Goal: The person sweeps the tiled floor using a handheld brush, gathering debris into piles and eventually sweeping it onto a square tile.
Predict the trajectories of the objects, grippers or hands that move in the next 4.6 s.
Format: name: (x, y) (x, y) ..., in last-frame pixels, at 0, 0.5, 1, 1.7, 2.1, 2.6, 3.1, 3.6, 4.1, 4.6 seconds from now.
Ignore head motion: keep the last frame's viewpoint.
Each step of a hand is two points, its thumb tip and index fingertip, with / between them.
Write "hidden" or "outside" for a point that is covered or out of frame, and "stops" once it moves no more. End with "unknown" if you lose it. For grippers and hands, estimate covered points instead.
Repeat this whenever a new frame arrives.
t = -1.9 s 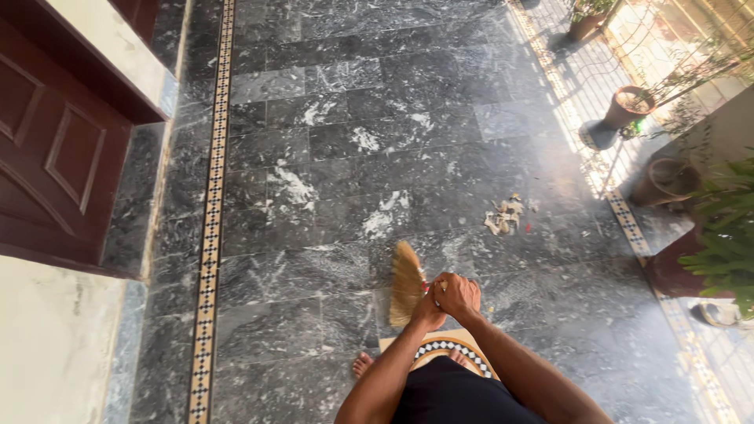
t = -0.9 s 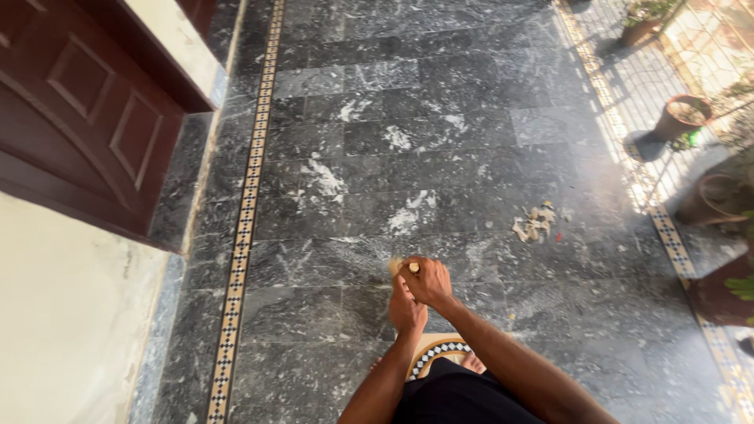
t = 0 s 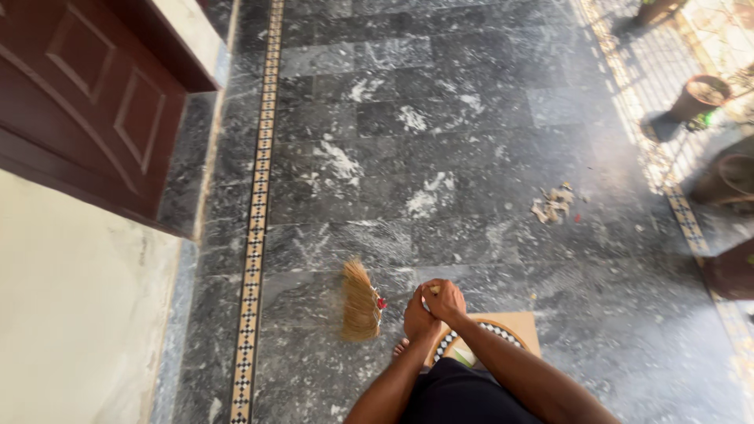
straw broom with long handle: (369, 303) (428, 286) (473, 263) (451, 236) (327, 266) (342, 276) (420, 251) (486, 179) (385, 229) (306, 293)
left hand: (440, 303)/(422, 284) (488, 295)/(473, 274) (498, 284)/(502, 271) (438, 257)/(438, 244) (368, 248)/(382, 241) (381, 252)/(402, 243) (453, 226)/(479, 225) (479, 220)/(473, 200) (421, 255)/(403, 241) (377, 292)/(354, 272)
right hand: (423, 288)/(424, 287) (472, 278)/(473, 276) (497, 268)/(500, 264) (405, 239)/(411, 238) (351, 237)/(360, 241) (384, 257)/(391, 254) (457, 231)/(461, 231) (453, 192)/(460, 192) (368, 228)/(383, 231) (340, 274)/(348, 272)

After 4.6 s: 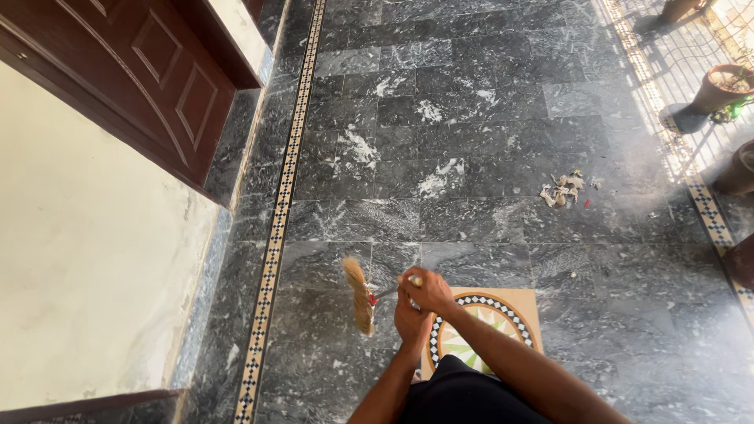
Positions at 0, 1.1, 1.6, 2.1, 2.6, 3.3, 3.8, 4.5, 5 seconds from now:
straw broom with long handle: (366, 298) (520, 277) (574, 292) (387, 288) (369, 324) (455, 279) (505, 223) (481, 174) (367, 203)
left hand: (434, 297)/(411, 279) (553, 312)/(536, 284) (538, 301)/(529, 284) (432, 287)/(416, 274) (417, 316)/(408, 306) (505, 282)/(503, 275) (522, 219)/(539, 228) (487, 165)/(494, 165) (417, 177)/(417, 179)
right hand: (400, 279)/(406, 279) (537, 280)/(537, 279) (499, 281)/(498, 276) (409, 274)/(415, 281) (405, 307)/(407, 307) (505, 270)/(506, 267) (519, 226)/(523, 223) (481, 178)/(480, 176) (400, 178)/(402, 177)

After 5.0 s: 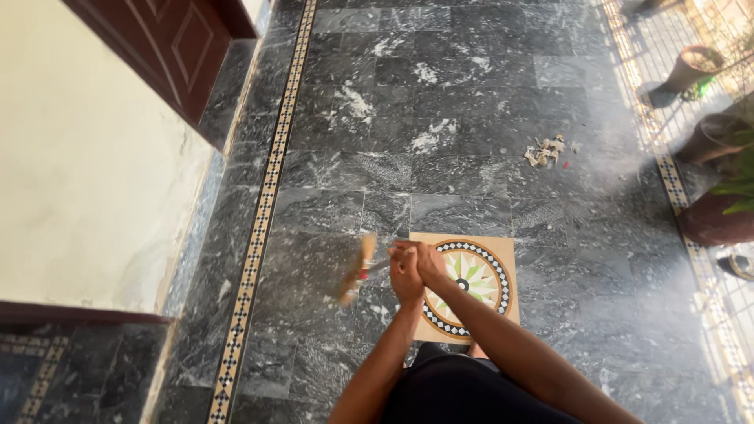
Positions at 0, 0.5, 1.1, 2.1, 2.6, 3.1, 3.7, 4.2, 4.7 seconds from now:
straw broom with long handle: (359, 271) (335, 293) (418, 290) (535, 305) (377, 225) (325, 232) (380, 237) (505, 245) (577, 260)
left hand: (412, 251)/(412, 248) (409, 283)/(408, 283) (477, 280)/(473, 281) (467, 268)/(483, 268) (396, 204)/(403, 196) (385, 223)/(390, 222) (453, 241)/(440, 237) (552, 250)/(551, 248) (542, 226)/(542, 223)
right hand: (395, 252)/(397, 246) (391, 293)/(394, 289) (467, 285)/(470, 287) (472, 268)/(474, 271) (392, 205)/(395, 206) (379, 228)/(383, 227) (435, 238)/(441, 241) (537, 249)/(539, 250) (525, 223)/(527, 218)

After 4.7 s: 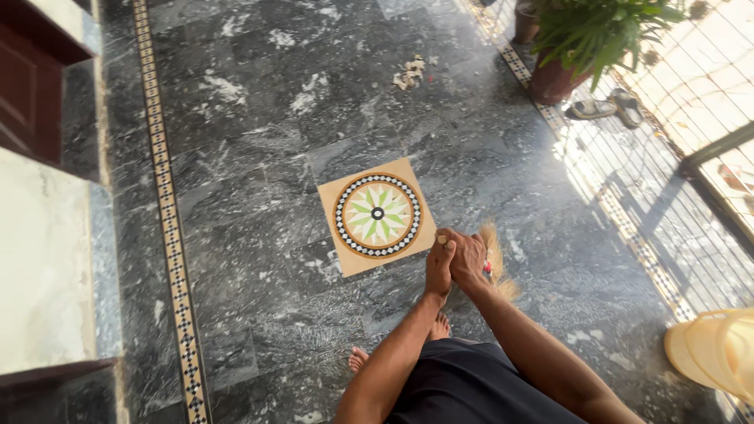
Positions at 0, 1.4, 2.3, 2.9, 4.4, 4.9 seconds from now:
straw broom with long handle: (494, 264) (303, 299) (404, 242) (395, 280) (353, 308) (430, 248)
left hand: (451, 243)/(454, 235) (363, 270)/(359, 273) (435, 231)/(438, 234) (414, 279)/(403, 267) (409, 302)/(389, 280) (435, 298)/(418, 273)
right hand: (438, 241)/(439, 234) (353, 277)/(365, 278) (430, 231)/(432, 228) (358, 260)/(379, 261) (393, 292)/(398, 289) (412, 277)/(414, 270)

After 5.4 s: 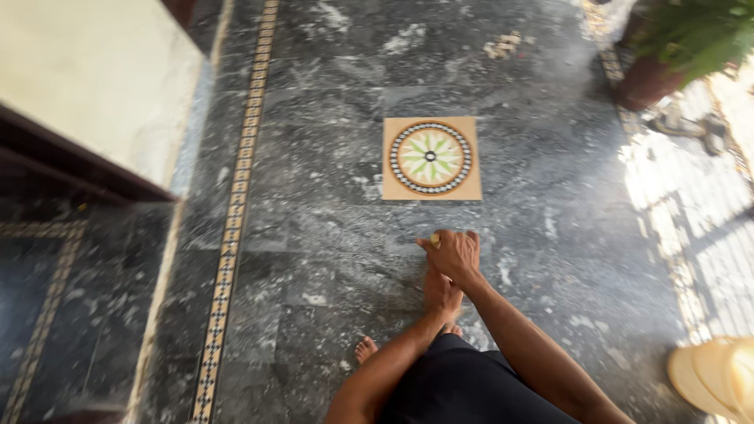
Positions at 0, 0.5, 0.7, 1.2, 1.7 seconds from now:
straw broom with long handle: (436, 240) (320, 289) (334, 284) (390, 256) (470, 233)
left hand: (466, 271)/(440, 249) (433, 283)/(392, 261) (433, 287)/(402, 266) (468, 272)/(447, 242) (516, 248)/(510, 227)
right hand: (419, 242)/(436, 245) (395, 265)/(398, 262) (404, 272)/(406, 268) (449, 248)/(453, 247) (505, 229)/(507, 226)

